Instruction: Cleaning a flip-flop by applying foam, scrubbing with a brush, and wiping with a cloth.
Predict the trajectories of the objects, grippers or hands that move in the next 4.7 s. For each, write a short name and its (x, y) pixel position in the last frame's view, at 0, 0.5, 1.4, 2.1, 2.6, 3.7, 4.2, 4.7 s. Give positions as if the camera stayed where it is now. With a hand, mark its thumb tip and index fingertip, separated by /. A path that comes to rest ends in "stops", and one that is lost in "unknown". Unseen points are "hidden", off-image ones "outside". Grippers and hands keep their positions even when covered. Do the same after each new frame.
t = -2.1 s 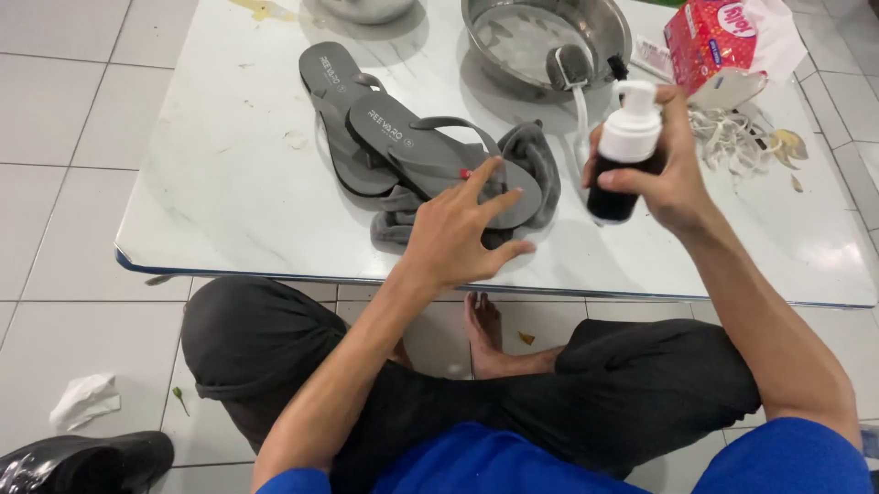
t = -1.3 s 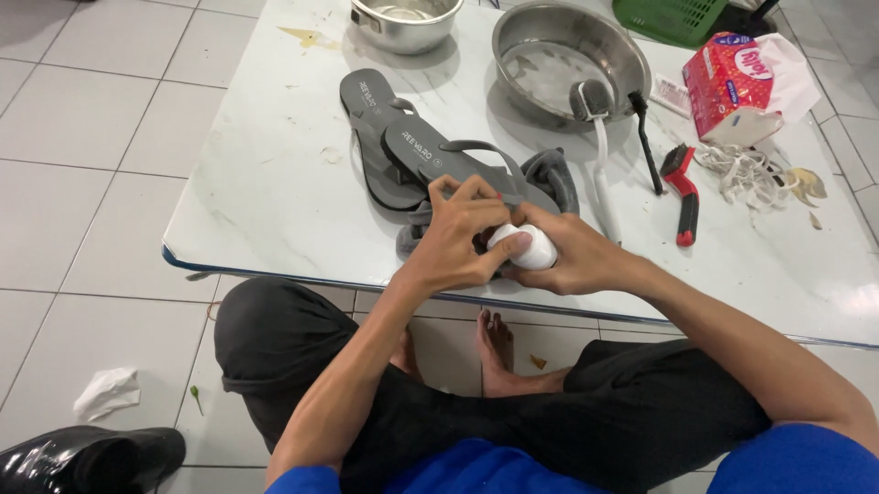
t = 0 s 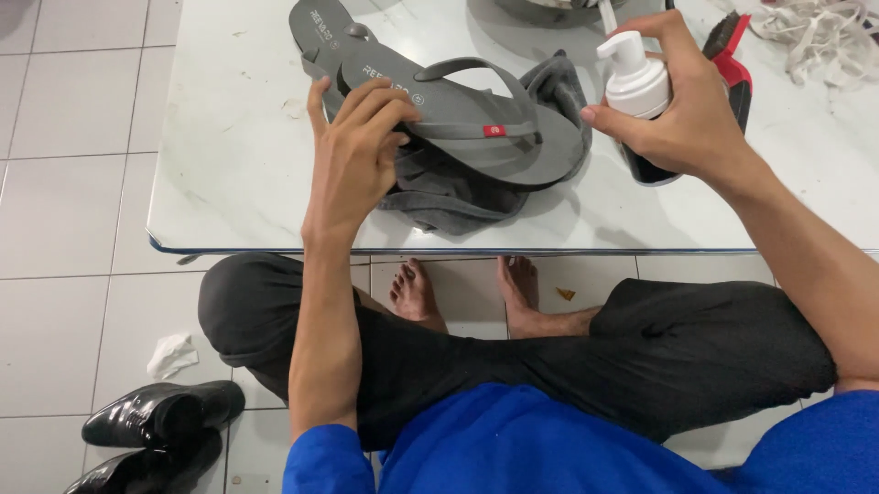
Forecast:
gray flip-flop: (464, 123) (479, 125) (458, 93) (468, 124) (488, 102) (474, 101) (477, 110) (498, 99)
black foam bottle with white pump: (641, 104) (590, 112) (516, 117) (434, 140) (517, 160) (490, 165) (511, 142) (681, 50)
left hand: (392, 135)/(417, 122) (409, 148)/(410, 121) (459, 144)/(455, 125) (448, 209)/(441, 145) (490, 175)/(480, 141) (483, 177)/(471, 137) (481, 177)/(466, 144) (481, 159)/(473, 163)
right hand: (595, 116)/(622, 40) (599, 103)/(616, 60) (525, 132)/(543, 59) (570, 112)/(584, 49) (527, 167)/(508, 127) (515, 164)/(503, 136) (518, 148)/(509, 115) (659, 46)/(676, 65)

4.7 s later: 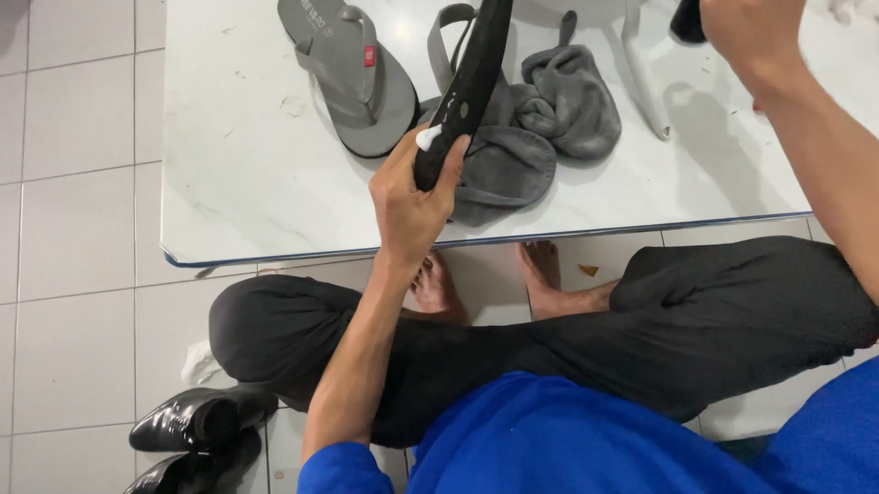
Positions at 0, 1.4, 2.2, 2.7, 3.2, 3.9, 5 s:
gray flip-flop: (470, 80) (492, 74) (490, 75) (500, 74) (501, 66) (511, 65) (508, 64)
black foam bottle with white pump: (689, 16) (346, 179) (605, 49) (674, 10) outside stops
thin black brush: (623, 9) (623, 9) (623, 9) (623, 9) (576, 71) (534, 125) (532, 122)
left hand: (466, 140)/(459, 144) (487, 158)/(468, 113) (484, 163)/(469, 116) (488, 162)/(478, 111) (492, 160)/(480, 103) (492, 184)/(488, 109) (493, 177)/(484, 113)
right hand: outside/(691, 2) (545, 84)/(543, 45) outside outside unknown

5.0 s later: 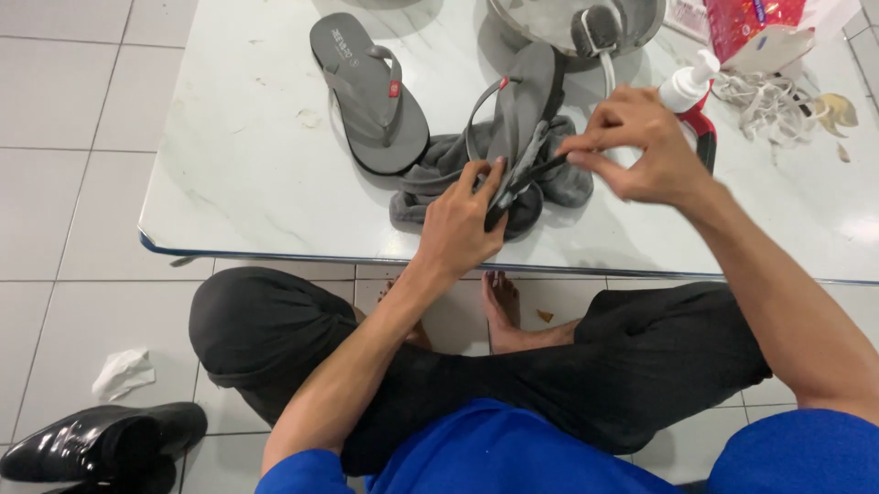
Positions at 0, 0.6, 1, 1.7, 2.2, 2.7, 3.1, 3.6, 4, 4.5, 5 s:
thin black brush: (560, 161) (594, 112) (610, 85) (609, 73) (582, 125) (547, 171) (571, 141) (601, 102) (625, 77) (619, 61) (593, 109)
right hand: (577, 157)/(567, 150) (603, 111)/(598, 102) (620, 87)/(613, 82) (617, 81)/(612, 73) (590, 124)/(583, 109) (563, 156)/(556, 146) (573, 145)/(567, 136) (610, 105)/(604, 101) (630, 82)/(625, 77) (625, 74)/(619, 67) (602, 96)/(600, 86)

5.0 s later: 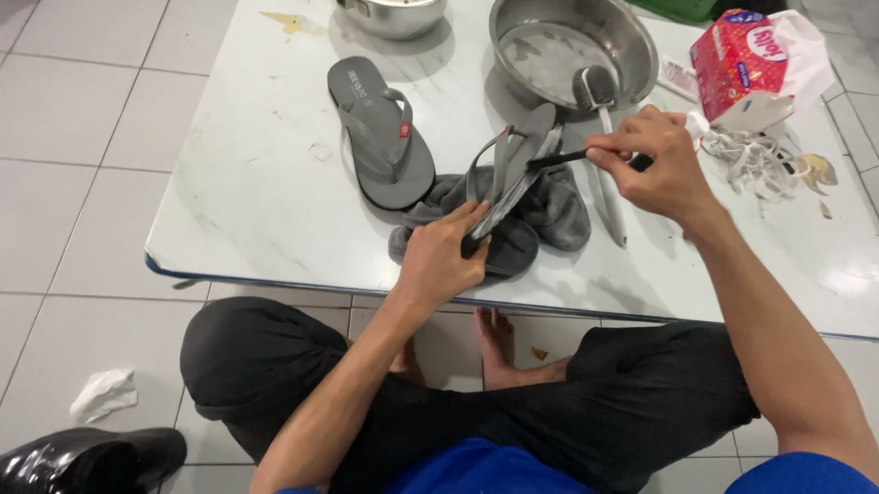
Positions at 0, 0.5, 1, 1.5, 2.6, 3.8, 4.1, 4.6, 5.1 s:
gray flip-flop: (512, 174) (507, 174) (504, 174) (507, 178) (508, 180) (505, 156) (505, 154) stops
thin black brush: (584, 155) (577, 159) (555, 184) (555, 191) (575, 152) (585, 131) (566, 147) (527, 181) (545, 167)
left hand: (486, 244)/(486, 205) (476, 245)/(478, 205) (476, 243)/(474, 199) (479, 247)/(484, 204) (470, 235)/(467, 204) (477, 219)/(482, 184) (479, 216)/(485, 173) (476, 223)/(483, 172) (478, 216)/(484, 164)
right hand: (592, 144)/(590, 136) (582, 164)/(575, 160) (561, 183)/(555, 180) (574, 183)/(568, 176) (585, 148)/(585, 145) (586, 135)/(585, 127) (566, 149)/(564, 139) (543, 171)/(537, 163) (562, 158)/(556, 155)

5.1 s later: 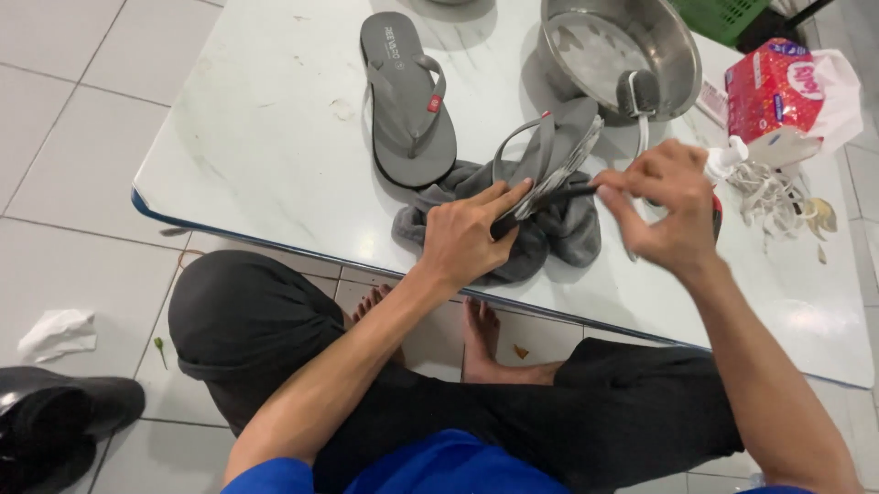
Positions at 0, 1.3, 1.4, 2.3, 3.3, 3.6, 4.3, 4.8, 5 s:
gray flip-flop: (554, 162) (553, 174) (554, 176) (565, 187) (571, 192) (560, 180) (564, 183) (561, 186) (571, 171)
thin black brush: (588, 189) (632, 35) (643, 37) (664, 99) (658, 152) (636, 148) (650, 136) (618, 152) (632, 147)
left hand: (507, 225)/(528, 174) (512, 239)/(523, 196) (510, 236)/(519, 193) (527, 233)/(531, 198) (533, 234)/(531, 205) (532, 230)/(531, 198) (527, 224)/(528, 193) (527, 226)/(529, 197) (531, 223)/(538, 189)
right hand: (608, 184)/(603, 180) (648, 56)/(633, 37) (665, 52)/(650, 32) (684, 101)/(681, 84) (663, 154)/(665, 142) (645, 143)/(650, 134) (654, 135)/(654, 133) (627, 151)/(627, 149) (628, 152)/(631, 146)

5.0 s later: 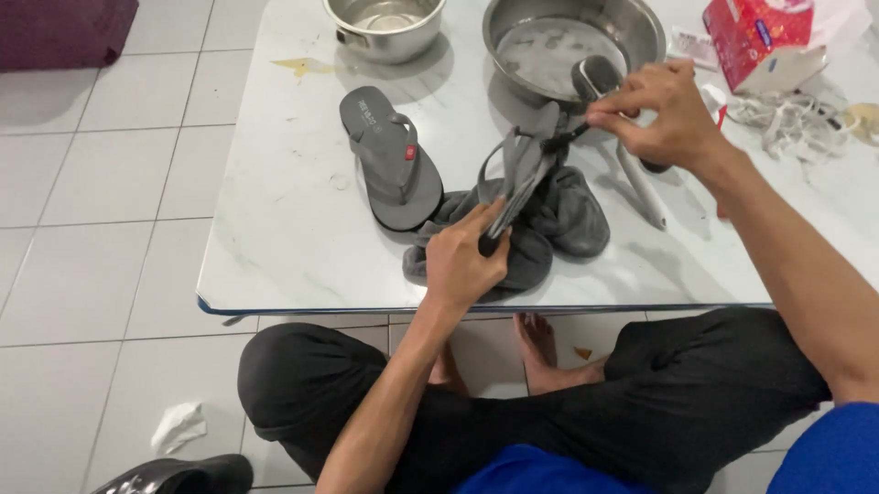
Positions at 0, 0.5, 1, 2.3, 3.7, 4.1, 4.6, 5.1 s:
gray flip-flop: (522, 174) (509, 152) (510, 153) (511, 163) (491, 143) (477, 152) (480, 151) (482, 156)
thin black brush: (584, 129) (566, 127) (535, 180) (572, 61) (557, 62) (514, 153) (544, 96) (532, 151)
gray cloth: (530, 229) (530, 229) (530, 229) (549, 170) (531, 160) (511, 227) (520, 189) (515, 205)
left hand: (501, 234)/(498, 200) (497, 219)/(493, 174) (495, 230)/(489, 181) (478, 236)/(491, 192) (479, 232)/(481, 188) (476, 231)/(470, 186) (474, 227)/(471, 174) (471, 230)/(478, 184)
right hand: (581, 135)/(583, 128) (567, 139)/(570, 133) (553, 168)/(547, 166) (548, 97)/(555, 95) (534, 114)/(544, 99) (506, 203)/(505, 182) (517, 139)/(513, 126) (504, 159)/(514, 158)

